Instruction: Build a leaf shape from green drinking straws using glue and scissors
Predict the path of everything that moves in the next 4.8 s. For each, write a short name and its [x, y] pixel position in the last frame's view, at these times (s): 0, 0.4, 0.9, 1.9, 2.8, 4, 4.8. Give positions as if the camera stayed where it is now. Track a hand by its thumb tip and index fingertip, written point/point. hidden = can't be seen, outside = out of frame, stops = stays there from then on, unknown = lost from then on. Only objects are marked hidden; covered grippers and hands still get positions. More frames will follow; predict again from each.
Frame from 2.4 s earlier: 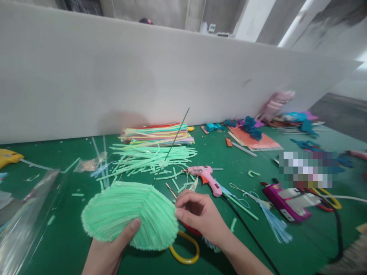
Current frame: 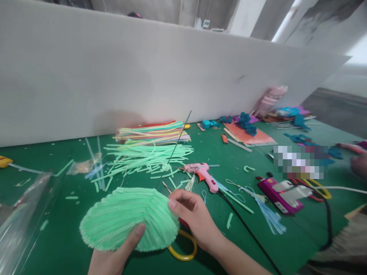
green leaf with wire stem: [131, 219] [129, 218] [129, 218] [111, 221] [139, 183] [136, 198] [137, 200]
right hand: [169, 202]/[171, 208] [180, 188]/[173, 191] [170, 202]/[171, 205] [163, 216]/[163, 213] [174, 196]/[169, 192] [165, 214]/[165, 212] [174, 202]/[174, 204]

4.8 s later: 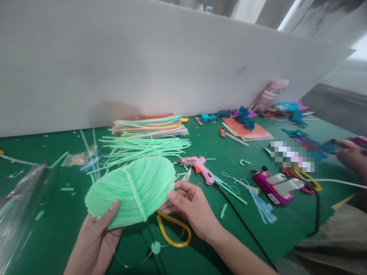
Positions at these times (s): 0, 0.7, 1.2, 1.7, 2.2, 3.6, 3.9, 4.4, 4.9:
left hand: [120, 198]/[111, 181] [121, 198]/[112, 181] [116, 196]/[109, 181] [118, 198]/[113, 182] [117, 197]/[112, 182] [118, 198]/[111, 182] [119, 199]/[110, 182] [117, 197]/[109, 182] [87, 194]/[110, 181]
right hand: [168, 192]/[169, 194] [167, 187]/[163, 203] [163, 201]/[168, 191] [166, 202]/[159, 197] [167, 201]/[161, 197] [167, 203]/[161, 195] [168, 198]/[162, 194] [161, 209]/[160, 188] [167, 196]/[166, 217]

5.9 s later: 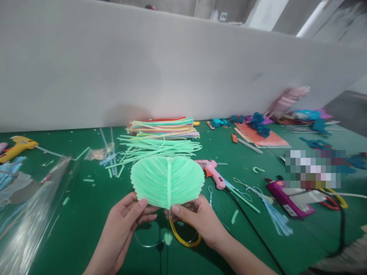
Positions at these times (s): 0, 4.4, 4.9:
left hand: [149, 198]/[151, 197] [144, 159]/[144, 155] [144, 159]/[145, 160]

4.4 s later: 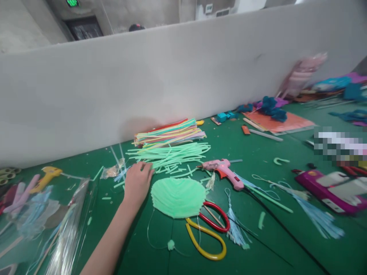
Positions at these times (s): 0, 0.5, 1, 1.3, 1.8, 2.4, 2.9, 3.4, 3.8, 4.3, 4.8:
green leaf with wire stem: [178, 197] [178, 197] [178, 197] [178, 197] [178, 197] [178, 197] [178, 197] [178, 197] [180, 199] [165, 176] [153, 176]
long green fuzzy straw: hidden hidden hidden hidden hidden hidden [223, 191] [230, 178] [227, 184] [235, 179] [237, 186]
pink hot glue gun: [224, 170] [224, 170] [224, 167] [224, 168] [237, 160] [242, 163] stops
left hand: [154, 170]/[153, 166] [154, 171]/[155, 171] [141, 166]/[143, 164] [145, 167]/[146, 165] [156, 170]/[155, 168] [155, 170]/[155, 168] [180, 211]/[186, 212] [155, 200]/[156, 202] [175, 226]/[167, 233] [165, 202]/[162, 215] [160, 202]/[162, 206]

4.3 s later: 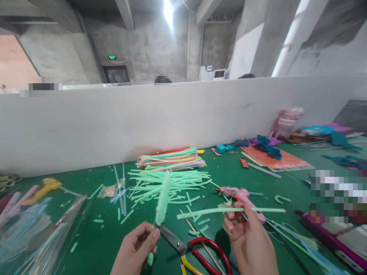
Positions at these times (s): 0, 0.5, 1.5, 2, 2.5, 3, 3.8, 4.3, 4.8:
green leaf with wire stem: [163, 199] [152, 196] [138, 193] [153, 186] [169, 175] [135, 168] [163, 170] [163, 172] [159, 169]
long green fuzzy straw: [231, 209] [231, 215] [196, 262] outside [187, 268] [206, 262] [222, 220] [238, 223] [190, 222]
left hand: [160, 227]/[155, 245] [156, 226]/[155, 234] [149, 220]/[150, 223] [157, 225]/[162, 227] [175, 265]/[181, 245] [147, 224]/[148, 218] [149, 226]/[154, 227] [147, 225]/[154, 225] [146, 227]/[150, 222]
right hand: [241, 200]/[237, 204] [231, 210]/[222, 213] [186, 240]/[173, 266] outside [179, 262]/outside [197, 232]/[182, 264] [225, 213]/[212, 216] [232, 215]/[218, 218] [191, 225]/[194, 216]

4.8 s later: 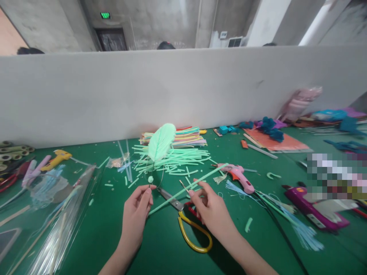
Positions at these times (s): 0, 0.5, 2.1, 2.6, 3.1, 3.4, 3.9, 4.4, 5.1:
green leaf with wire stem: [162, 143] [209, 157] [222, 151] [227, 151] [248, 147] [258, 156] [232, 146] [240, 154] [235, 148]
long green fuzzy straw: [188, 188] [158, 203] [161, 200] [161, 198] [160, 199] [173, 197] [170, 195] [168, 197] [159, 203]
left hand: [151, 189]/[154, 187] [177, 216]/[176, 224] [112, 155]/[109, 151] unknown
right hand: [189, 190]/[192, 184] [176, 204]/[171, 211] [194, 189]/[188, 196] [197, 186]/[191, 196] [200, 183]/[196, 181] [198, 187]/[192, 184] [192, 192]/[186, 186] [193, 190]/[187, 188] [190, 193]/[184, 191]

